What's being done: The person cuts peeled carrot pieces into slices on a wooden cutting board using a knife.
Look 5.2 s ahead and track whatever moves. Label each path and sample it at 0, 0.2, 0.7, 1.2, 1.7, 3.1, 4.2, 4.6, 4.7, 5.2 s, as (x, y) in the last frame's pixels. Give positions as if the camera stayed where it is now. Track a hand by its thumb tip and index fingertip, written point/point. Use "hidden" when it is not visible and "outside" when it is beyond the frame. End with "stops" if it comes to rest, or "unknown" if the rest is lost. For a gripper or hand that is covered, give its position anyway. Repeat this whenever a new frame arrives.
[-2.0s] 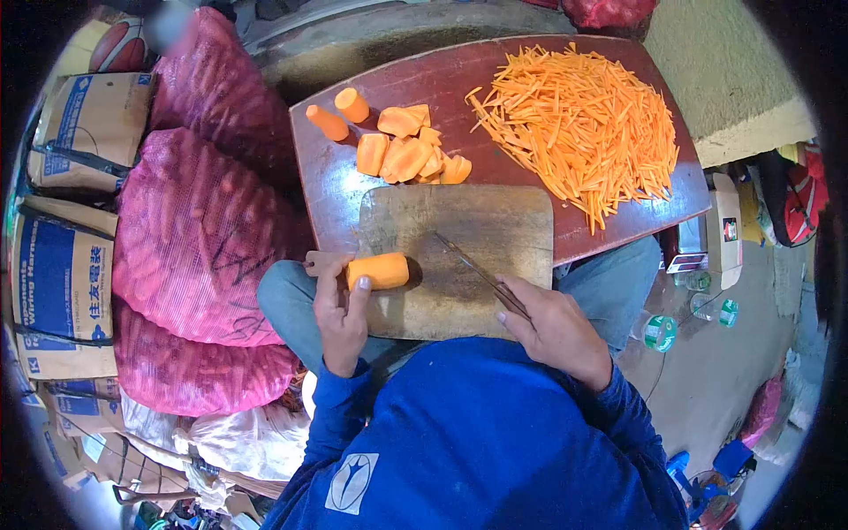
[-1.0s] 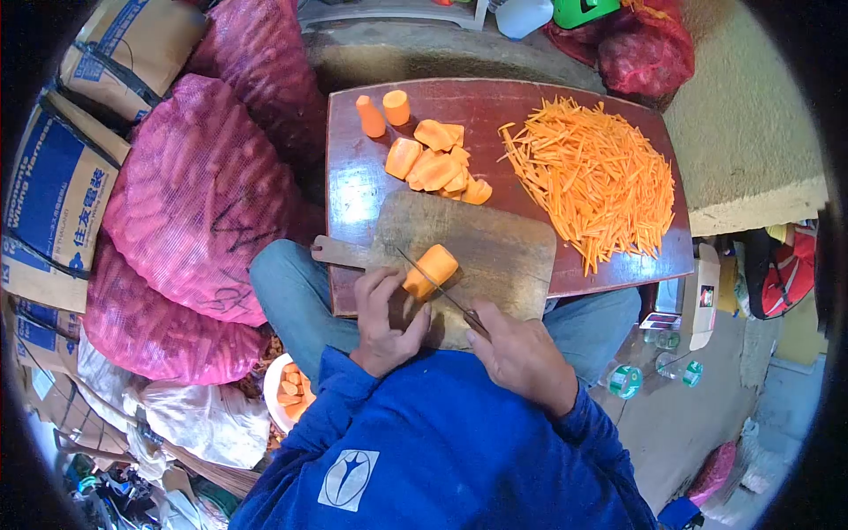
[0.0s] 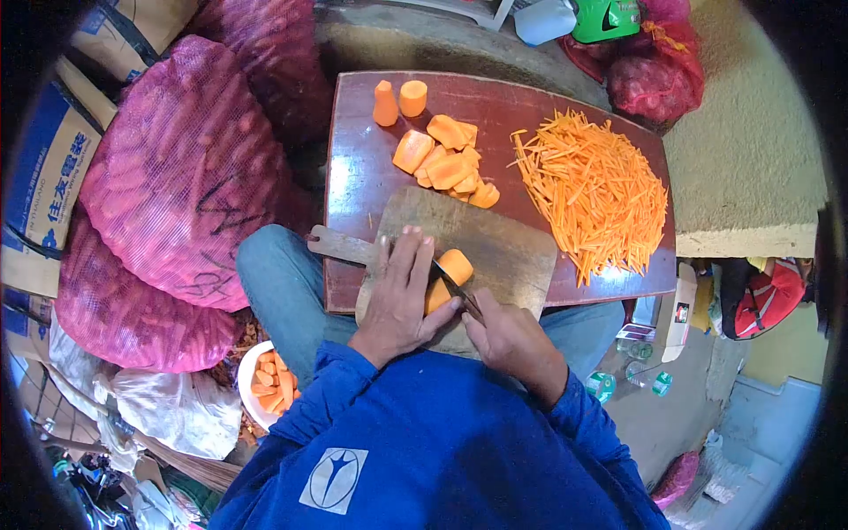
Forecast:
kitchen knife: (456, 289) (460, 296) (514, 272) (475, 296) (489, 299) (498, 335) (484, 316) (482, 328) (484, 331) (471, 304)
peeled carrot piece: (453, 266) (474, 280) (474, 280) (474, 280) (487, 319) (472, 304) (470, 304) hidden hidden hidden
round peeled carrot chunk: (437, 297) (441, 307) (447, 318) (416, 248) (417, 238) stops
left hand: (454, 306)/(429, 240) (448, 316)/(417, 252) (452, 334)/(455, 295) (416, 268)/(420, 225) (467, 332)/(472, 299) (454, 331)/(468, 310) (459, 327)/(463, 309) (446, 336)/(462, 315) (446, 337)/(460, 316) (453, 331)/(464, 311)
right hand: (465, 322)/(477, 306) (472, 328)/(479, 308) (519, 314)/(526, 310) (487, 345)/(493, 320) (499, 343)/(497, 323) (516, 381)/(518, 349) (504, 363)/(505, 330) (502, 379)/(504, 341) (506, 384)/(507, 344) (495, 354)/(496, 323)

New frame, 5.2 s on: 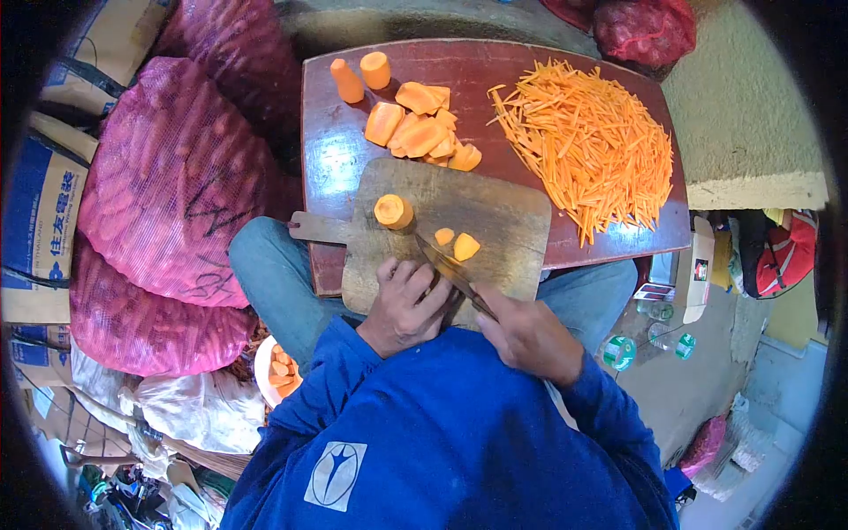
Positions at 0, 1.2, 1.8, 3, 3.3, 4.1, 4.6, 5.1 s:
kitchen knife: (453, 274) (469, 301) (454, 277) (440, 281) (453, 285) (428, 276) (455, 307) (450, 296)
left hand: (441, 304)/(448, 282) (439, 304)/(445, 281) (444, 301)/(443, 283) (433, 305)/(440, 287) (433, 304)/(439, 285) (424, 305)/(438, 284) stops
right hand: (483, 326)/(483, 293) (499, 353)/(497, 315) (482, 329)/(481, 289) (463, 328)/(467, 301) (479, 333)/(480, 301) (454, 322)/(456, 293) (478, 354)/(483, 323) (473, 344)/(480, 319)

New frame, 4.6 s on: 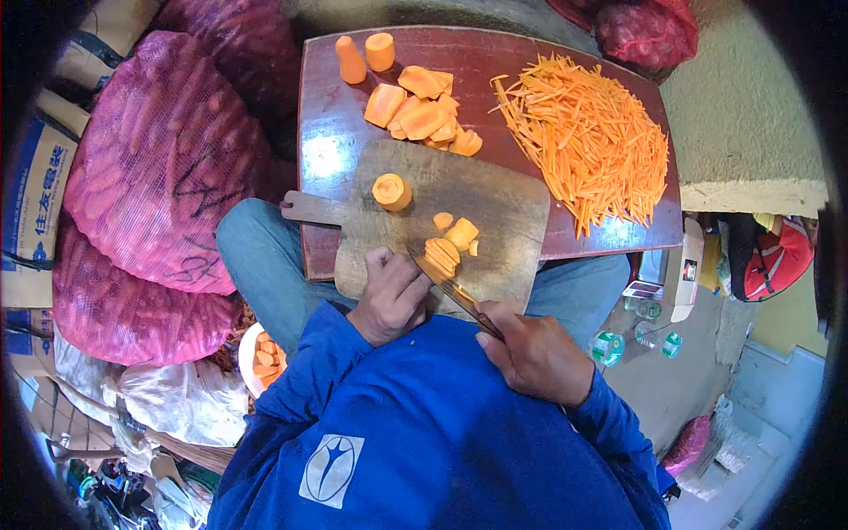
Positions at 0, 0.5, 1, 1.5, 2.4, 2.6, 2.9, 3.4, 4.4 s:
kitchen knife: (456, 291) (451, 280) (431, 266) (451, 290) (493, 304) (504, 317) (493, 280) (499, 161) (482, 258)
peeled carrot piece: hidden hidden hidden hidden (426, 229) (427, 225) (405, 235) (428, 241) (439, 247)
bunch of carrot slices: (450, 244) (450, 244) (450, 244) (450, 244) (450, 244) (450, 244) (462, 228) (489, 123) (492, 124)
left hand: (418, 294)/(434, 273) (418, 294)/(435, 268) (418, 296)/(431, 273) (416, 298)/(433, 271) (416, 255)/(423, 222) (422, 246)/(428, 222) (402, 247)/(401, 232) (409, 268)/(428, 244) (433, 270)/(434, 246)
right hand: (479, 341)/(484, 309) (474, 330)/(481, 304) (456, 313)/(464, 292) (474, 337)/(481, 311) (516, 346)/(517, 322) (525, 353)/(525, 335) (523, 304)/(522, 284) (527, 191)/(521, 175) (505, 290)/(503, 280)

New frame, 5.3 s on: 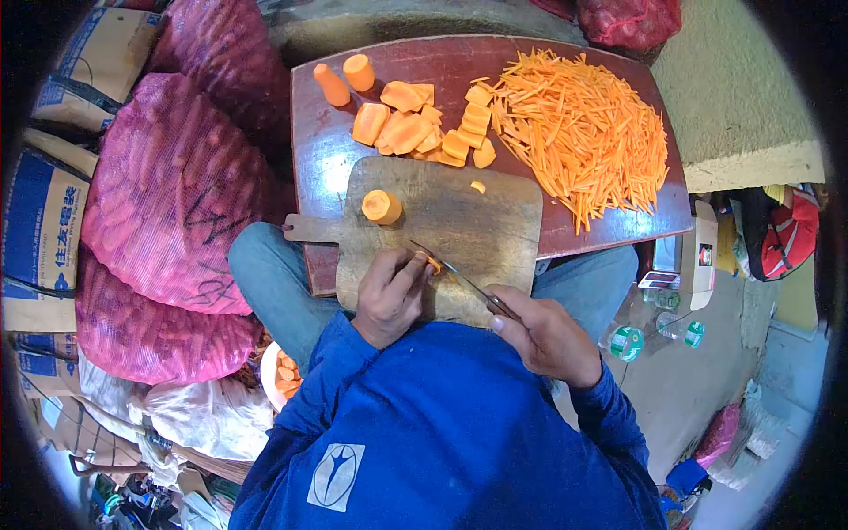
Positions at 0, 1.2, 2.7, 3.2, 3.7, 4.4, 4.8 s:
peeled carrot piece: (429, 264) (434, 232) (430, 260) (424, 261) (426, 266) (426, 270) (422, 261)
left hand: (425, 271)/(422, 257) (415, 286)/(426, 261) (414, 279)/(420, 261) stops
right hand: (491, 326)/(485, 291) (483, 323)/(481, 294) (485, 315)/(485, 292) (486, 318)/(484, 295) (482, 322)/(484, 297) (493, 307)/(489, 293) (494, 303)/(486, 285)

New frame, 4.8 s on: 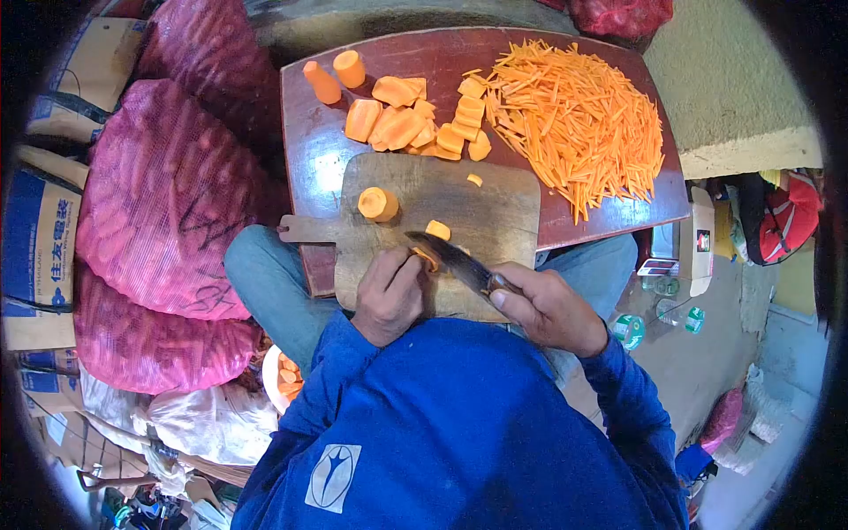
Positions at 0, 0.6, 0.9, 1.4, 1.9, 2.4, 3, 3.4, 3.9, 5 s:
kitchen knife: (466, 268) (457, 270) (462, 270) (459, 269) (442, 267) (488, 292) (493, 275) (485, 291) (506, 269) (508, 214)
peeled carrot piece: (424, 258) (421, 260) (418, 258) (415, 259) (419, 264) (433, 259) (433, 259) (433, 259) (442, 257) (453, 242)
few carrot slices: (444, 236) (444, 236) (444, 236) (444, 236) (444, 236) (444, 236) (457, 248) (455, 244) (460, 231) (463, 139)
left hand: (416, 273)/(418, 257) (410, 281)/(418, 258) (408, 281)/(418, 257) (407, 282)/(415, 258) (407, 277)/(416, 259) (377, 245)/(370, 226) (408, 273)/(405, 243) (396, 259)/(391, 236) (431, 249)/(432, 218) (431, 242)/(428, 214)
right hand: (496, 297)/(488, 279) (486, 301)/(481, 286) (491, 300)/(487, 288) (489, 301)/(486, 290) (467, 302)/(466, 283) (511, 321)/(503, 294) (520, 311)/(514, 286) (518, 312)/(511, 293) (537, 297)/(534, 277) (538, 243)/(532, 220)

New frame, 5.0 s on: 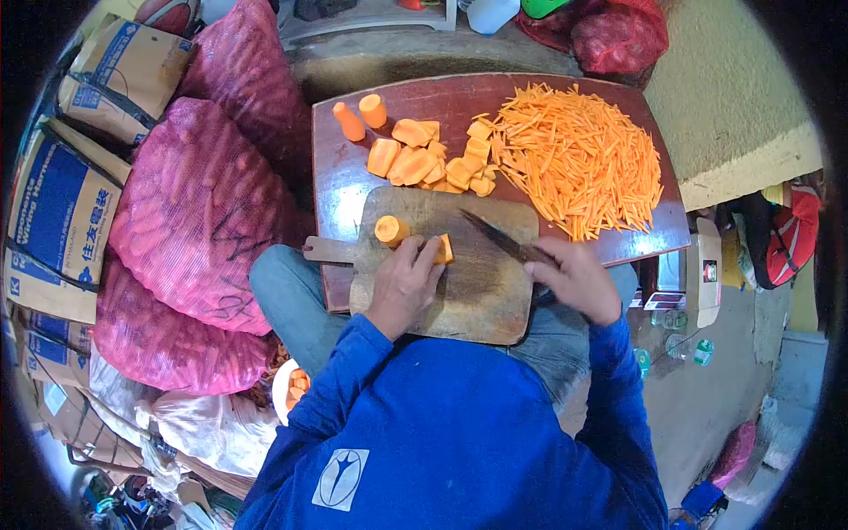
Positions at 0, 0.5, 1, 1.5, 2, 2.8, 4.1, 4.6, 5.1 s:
kitchen knife: (505, 241) (487, 278) (490, 280) (498, 271) (492, 268) (484, 262) (466, 251) (514, 288) (487, 189)
peeled carrot piece: (441, 249) (452, 257) (461, 254) (487, 236) (494, 223) (482, 212) (479, 227) (463, 226) hidden
left hand: (437, 267)/(435, 241) (448, 273)/(441, 241) (447, 257)/(443, 244) (448, 249)/(446, 246) (445, 253)/(443, 251) (444, 253)/(443, 255) (444, 253)/(444, 254) (413, 252)/(407, 241) (408, 241)/(386, 205)
right hand: (530, 267)/(526, 247) (502, 309)/(503, 292) (507, 312)/(507, 297) (516, 305)/(512, 284) (512, 304)/(510, 282) (504, 299)/(502, 274) (480, 281)/(479, 257) (546, 312)/(537, 292) (512, 205)/(508, 195)

